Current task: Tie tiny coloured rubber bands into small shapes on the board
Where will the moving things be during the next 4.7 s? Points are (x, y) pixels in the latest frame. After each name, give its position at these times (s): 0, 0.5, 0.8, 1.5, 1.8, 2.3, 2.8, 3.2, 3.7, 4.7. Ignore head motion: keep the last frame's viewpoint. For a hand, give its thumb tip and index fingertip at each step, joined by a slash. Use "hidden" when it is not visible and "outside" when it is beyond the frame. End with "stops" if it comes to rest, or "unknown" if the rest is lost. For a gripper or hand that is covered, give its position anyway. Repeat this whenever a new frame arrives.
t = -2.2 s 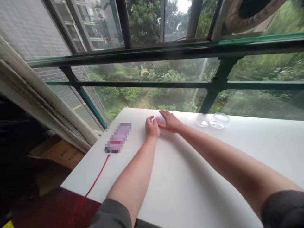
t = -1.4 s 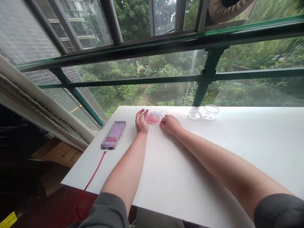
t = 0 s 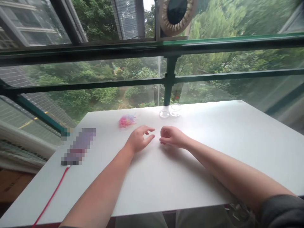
tiny pink rubber band: (160, 139) (170, 142) (171, 141) (169, 144) (169, 138) stops
left hand: (155, 137)/(157, 131) (172, 144)/(171, 146) (171, 141)/(170, 144) (170, 146)/(171, 147) (168, 138)/(168, 139) (169, 139)/(169, 140) (166, 136)/(165, 138) (168, 138)/(167, 140) stops
right hand: (162, 141)/(163, 139) (169, 147)/(172, 141) (171, 143)/(173, 137) (171, 146)/(172, 142) (171, 143)/(168, 138) (169, 141)/(169, 140) (173, 136)/(173, 138) (170, 140)/(170, 141) (171, 139)/(172, 141) (172, 140)/(172, 141)

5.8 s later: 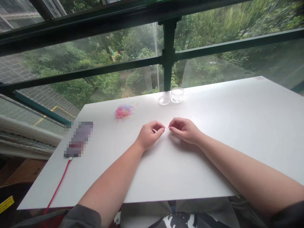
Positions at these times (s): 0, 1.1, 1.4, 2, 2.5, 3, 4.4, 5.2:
tiny pink rubber band: (167, 128) (167, 129) (167, 129) (167, 130) (166, 128) (167, 127) (170, 119) (170, 119)
left hand: (164, 130)/(165, 130) (166, 130)/(165, 131) (165, 130)/(165, 131) (165, 130)/(165, 132) (164, 128)/(165, 130) (164, 128)/(165, 128) (159, 125)/(160, 126) (167, 118)/(167, 118)
right hand: (170, 130)/(171, 130) (170, 131)/(171, 132) (170, 131)/(170, 133) (171, 131)/(170, 133) (170, 130)/(170, 132) (171, 127)/(171, 129) (175, 121)/(174, 123) (178, 115)/(179, 113)

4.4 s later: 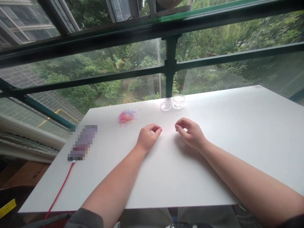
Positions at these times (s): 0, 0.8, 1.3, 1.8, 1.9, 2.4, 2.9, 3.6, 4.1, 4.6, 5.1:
tiny pale rubber band: hidden hidden hidden hidden hidden hidden (126, 120) (165, 135) (167, 138) stops
left hand: (161, 130)/(162, 131) (168, 124)/(168, 123) (144, 126)/(145, 126) (119, 132)/(119, 131) (125, 129)/(126, 128) (130, 121)/(132, 122) (123, 121)/(124, 121) (162, 134)/(163, 133) (163, 139)/(165, 138) (165, 140)/(165, 137) (164, 140)/(164, 141)
right hand: (176, 127)/(176, 128) (180, 121)/(180, 119) (182, 120)/(182, 118) (179, 123)/(179, 122) (179, 123)/(179, 122) (179, 122)/(179, 122) (177, 124)/(178, 123) (169, 135)/(167, 132) (169, 138)/(168, 139) stops

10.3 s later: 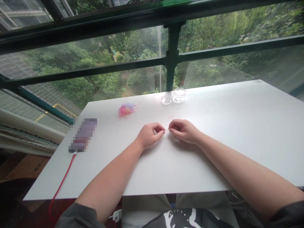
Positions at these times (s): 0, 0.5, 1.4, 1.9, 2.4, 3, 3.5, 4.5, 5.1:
tiny pale rubber band: (167, 130) (171, 118) hidden hidden hidden hidden hidden hidden hidden
left hand: (164, 133)/(165, 133) (152, 124)/(153, 124) (151, 122)/(152, 121) (148, 122)/(151, 119) (150, 121)/(152, 121) (149, 121)/(151, 119) (130, 128)/(129, 126) (133, 129)/(131, 123) (133, 130)/(131, 124)
right hand: (171, 131)/(171, 133) (173, 121)/(173, 116) (171, 119)/(170, 120) (170, 121)/(170, 121) (171, 121)/(170, 121) (170, 121)/(170, 121) (181, 127)/(177, 121) (179, 127)/(176, 123) (179, 127)/(176, 124)

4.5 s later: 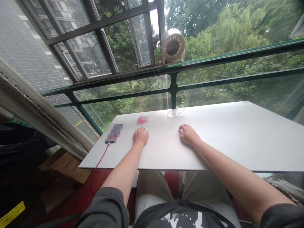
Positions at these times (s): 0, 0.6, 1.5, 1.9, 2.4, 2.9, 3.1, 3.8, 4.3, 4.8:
tiny coloured rubber band: hidden hidden hidden (154, 116) (169, 134) stops
left hand: (147, 132)/(145, 129) (147, 133)/(145, 130) (152, 115)/(150, 114) (154, 117)/(154, 116) (170, 135)/(169, 134) stops
right hand: (180, 132)/(179, 130) (180, 132)/(179, 131) (179, 133)/(179, 130) (180, 132)/(179, 129) (171, 135)/(169, 135) (172, 135)/(171, 136) stops

